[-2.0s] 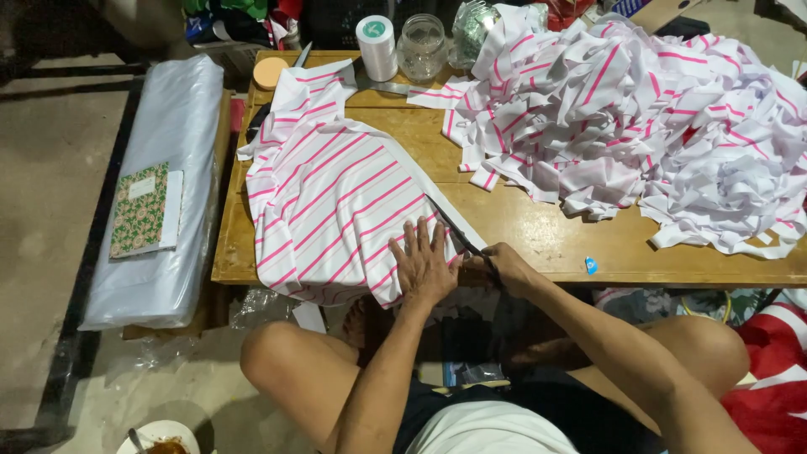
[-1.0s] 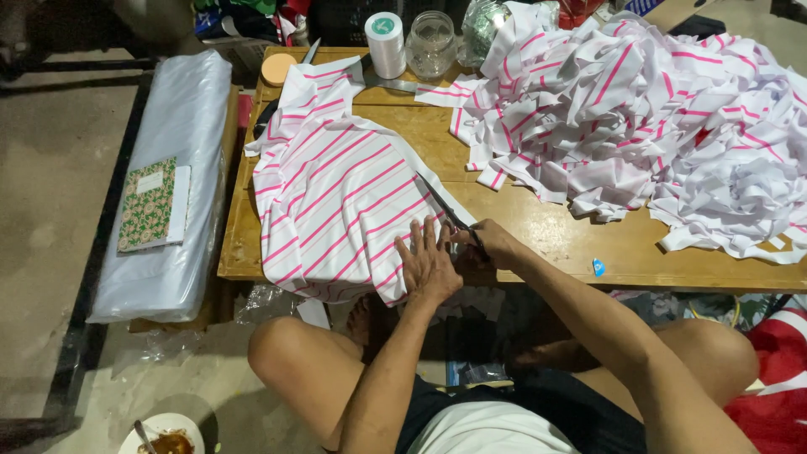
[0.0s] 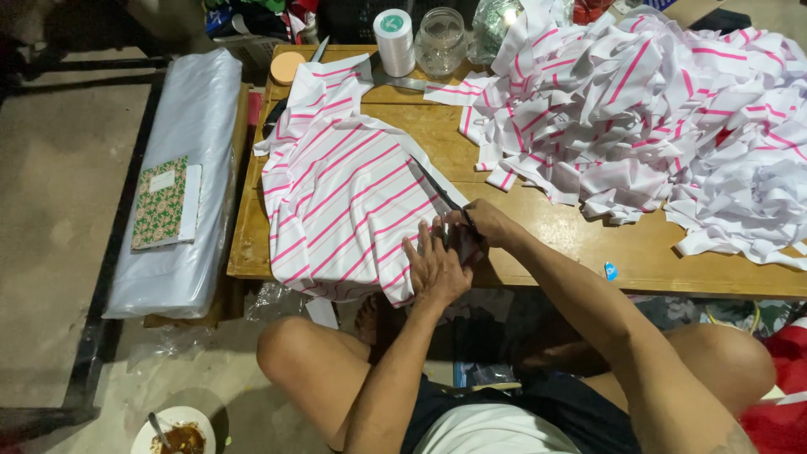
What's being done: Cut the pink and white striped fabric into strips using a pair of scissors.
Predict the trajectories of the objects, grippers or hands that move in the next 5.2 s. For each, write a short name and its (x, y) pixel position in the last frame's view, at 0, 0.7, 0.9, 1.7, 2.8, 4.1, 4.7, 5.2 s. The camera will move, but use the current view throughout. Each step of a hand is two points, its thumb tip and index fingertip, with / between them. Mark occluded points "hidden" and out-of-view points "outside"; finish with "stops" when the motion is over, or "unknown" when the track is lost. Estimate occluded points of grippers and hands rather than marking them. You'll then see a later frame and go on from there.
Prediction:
pink and white striped fabric piece: (351, 192) (348, 190) (349, 194) (372, 190) stops
black-handled scissors: (454, 208) (447, 200) (449, 200) (491, 239) (485, 239) (470, 220) (464, 211) (456, 199)
left hand: (465, 272)/(452, 242) (464, 269)/(452, 247) (468, 273)/(455, 256) (443, 235)/(420, 205) (446, 249)/(419, 215) stops
right hand: (443, 218)/(459, 229) (435, 209)/(452, 216) (439, 212)/(454, 221) (485, 254)/(497, 263) (474, 253)/(490, 266) (459, 231)/(477, 243) (448, 221)/(466, 240) (445, 208)/(460, 220)

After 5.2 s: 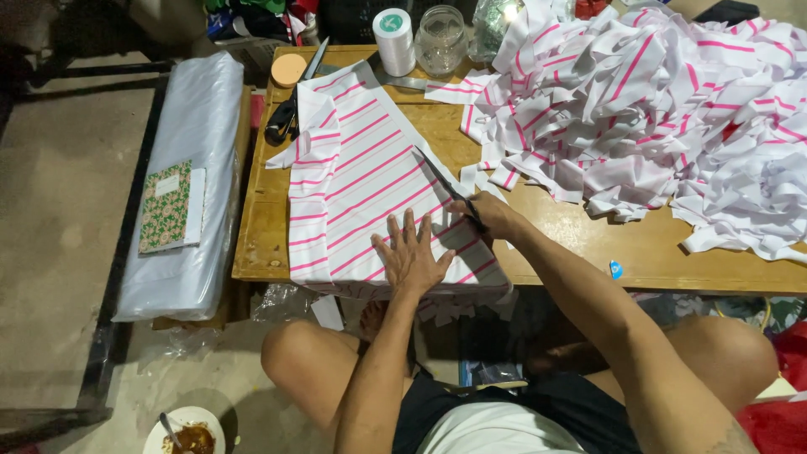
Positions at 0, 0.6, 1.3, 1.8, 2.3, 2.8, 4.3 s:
pink and white striped fabric piece: (372, 192) (369, 192) (368, 188) (367, 187) (368, 189) (374, 195) (397, 239)
black-handled scissors: (458, 198) (451, 187) (445, 181) (437, 173) (430, 164) (435, 169) (485, 250)
left hand: (452, 253)/(426, 217) (452, 252)/(425, 217) (453, 252)/(427, 217) (453, 252)/(427, 218) (451, 254)/(428, 219) (448, 262)/(431, 227) (432, 239)/(400, 206)
right hand: (446, 208)/(462, 219) (440, 199)/(457, 209) (439, 191)/(446, 201) (432, 182)/(440, 192) (422, 174)/(432, 183) (434, 177)/(432, 187) (474, 268)/(496, 279)

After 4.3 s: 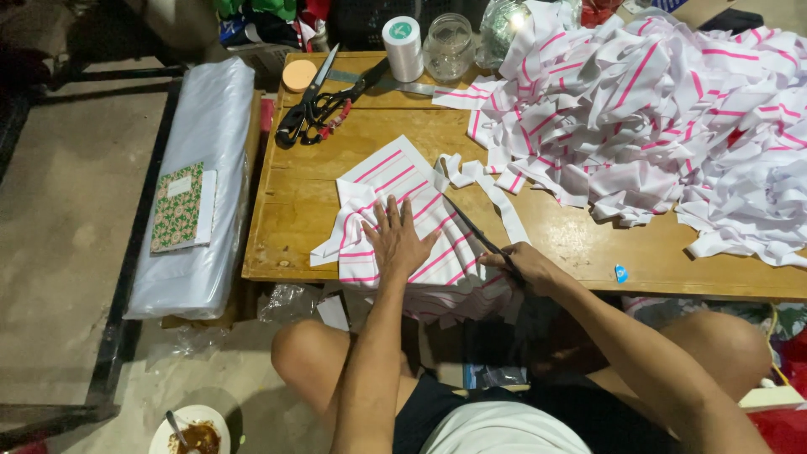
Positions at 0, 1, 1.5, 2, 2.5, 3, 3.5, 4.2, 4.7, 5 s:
black-handled scissors: (488, 245) (475, 231) (470, 228) (463, 222) (456, 211) (451, 204) (444, 197) (440, 190) (437, 188) (443, 179)
right hand: (478, 261)/(499, 273) (464, 247)/(486, 259) (462, 243)/(479, 257) (455, 235)/(473, 246) (448, 227)/(465, 237) (440, 218)/(458, 229) (440, 206)/(451, 217) (433, 200)/(446, 211) (434, 199)/(440, 208) (431, 191)/(441, 207)

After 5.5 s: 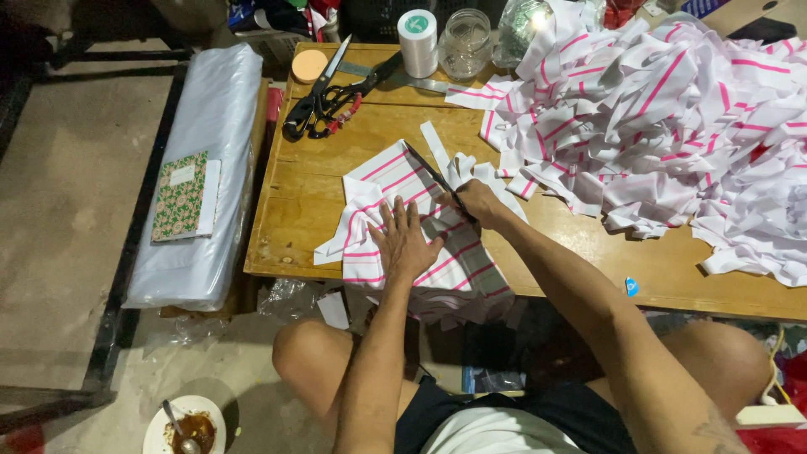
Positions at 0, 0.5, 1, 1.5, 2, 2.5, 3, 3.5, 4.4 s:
pink and white striped fabric piece: (406, 233) (405, 234) (407, 234) (406, 236) (409, 234) (403, 229) (402, 225) (397, 227) (381, 228)
black-handled scissors: (448, 190) (451, 188) (446, 186) (446, 183) (483, 220) (499, 239) (499, 239) (499, 239) (480, 225)
narrow white fabric strip: (475, 172) (475, 172) (475, 172) (475, 172) (475, 172) (472, 173) (477, 162) (626, 42) hidden
left hand: (440, 241)/(412, 204) (443, 239)/(412, 205) (443, 240)/(413, 207) (442, 240)/(413, 207) (445, 241)/(413, 203) (436, 254)/(406, 198) (436, 248)/(407, 195) (437, 240)/(402, 188) (466, 286)/(464, 280)
right hand: (447, 202)/(451, 209) (445, 200)/(459, 211) (442, 197)/(450, 209) (437, 193)/(450, 205) (506, 250)/(511, 237) (497, 228)/(503, 220) (505, 190)/(502, 184) (609, 89)/(629, 62) (465, 276)/(457, 234)

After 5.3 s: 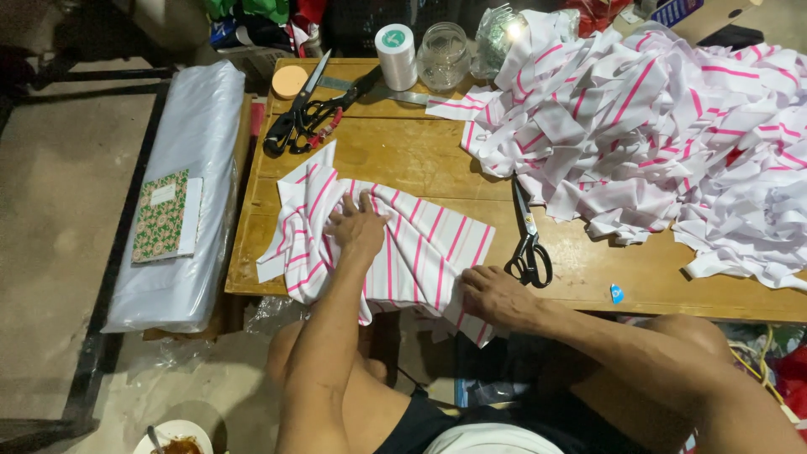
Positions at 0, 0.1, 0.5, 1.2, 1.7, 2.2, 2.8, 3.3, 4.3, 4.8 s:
pink and white striped fabric piece: (378, 246) (377, 245) (379, 238) (371, 218) (381, 213) (353, 207) (366, 199) (394, 219) (384, 223) (389, 226)
left hand: (385, 216)/(362, 196) (382, 218)/(362, 194) (424, 304)/(454, 276) (397, 238)/(408, 213) (391, 279)/(412, 233) (375, 222)/(354, 197) (393, 202)/(392, 207) (405, 186)/(412, 192) (366, 206)/(345, 188) (385, 268)/(382, 260)
right hand: (463, 307)/(464, 295) (457, 306)/(454, 268) (487, 248)/(482, 222) (474, 275)/(475, 262) (485, 236)/(481, 218) (496, 236)/(487, 221) (448, 252)/(446, 249) (446, 217)/(448, 216) (512, 230)/(511, 193) (518, 199)/(517, 185)

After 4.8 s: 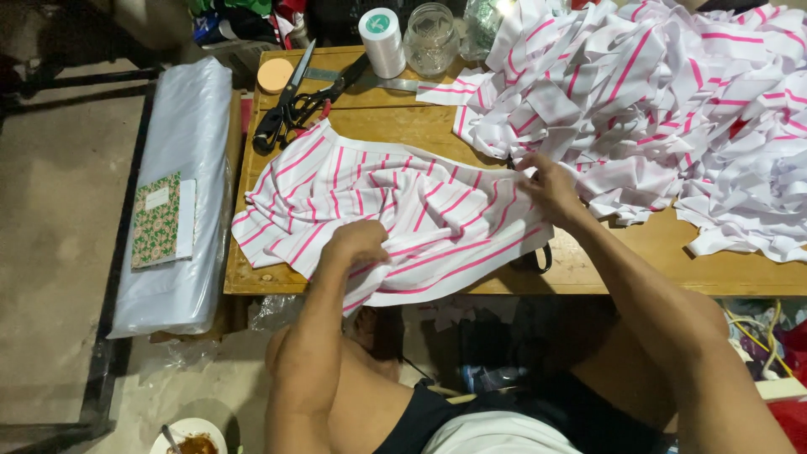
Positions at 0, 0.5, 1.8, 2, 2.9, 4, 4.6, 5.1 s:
pink and white striped fabric piece: (388, 217) (390, 227) (361, 222) (360, 225) (340, 219) stops
black-handled scissors: (536, 252) (536, 252) (536, 252) (536, 252) (509, 223) (527, 291) (521, 288) (521, 290)
left hand: (387, 259)/(383, 251) (394, 238)/(387, 224) (351, 197)/(330, 152) (352, 182)/(338, 150) (449, 249)/(421, 219) (459, 251)/(426, 220) (464, 259)/(429, 222) (466, 258)/(430, 222)
right hand: (519, 182)/(517, 167) (516, 204)/(512, 189) (483, 268)/(469, 259) (474, 276)/(458, 260) (509, 251)/(526, 248) (528, 316)/(553, 329) (518, 314)/(544, 325) (521, 315)/(547, 323)

